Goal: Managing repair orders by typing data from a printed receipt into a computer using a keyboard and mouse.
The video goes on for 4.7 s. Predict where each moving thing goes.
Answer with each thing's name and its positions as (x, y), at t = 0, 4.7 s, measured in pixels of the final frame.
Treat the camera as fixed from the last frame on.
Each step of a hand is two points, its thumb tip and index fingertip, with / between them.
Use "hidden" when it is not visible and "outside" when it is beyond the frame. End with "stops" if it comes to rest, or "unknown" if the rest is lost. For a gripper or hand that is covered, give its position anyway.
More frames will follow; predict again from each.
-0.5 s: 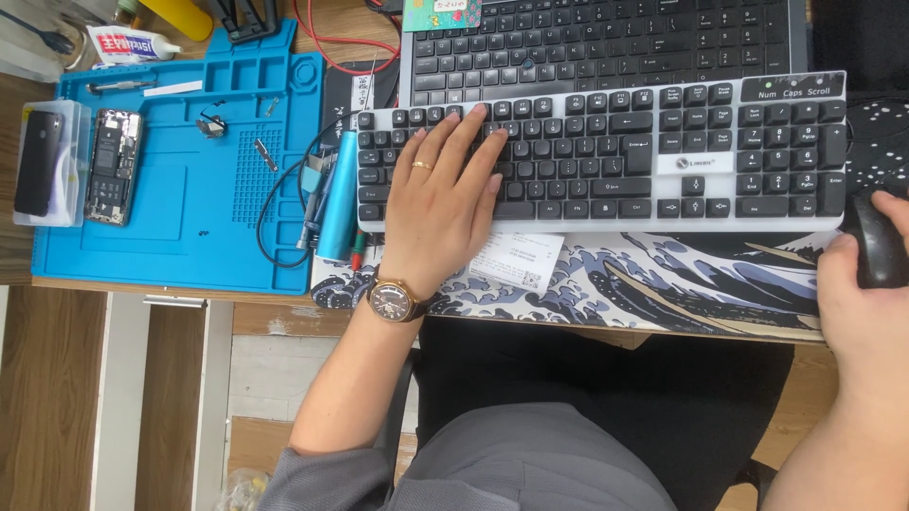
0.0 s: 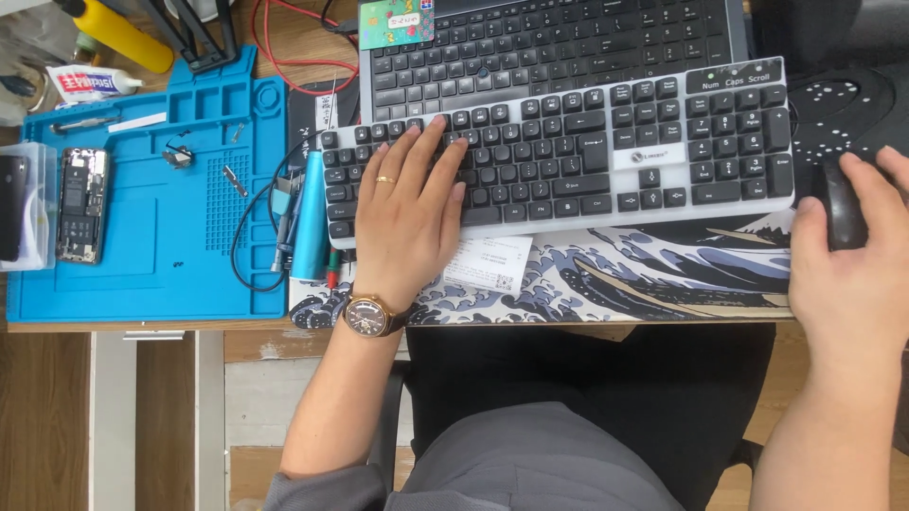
left hand: (456, 184)/(462, 143) (486, 309)/(485, 297)

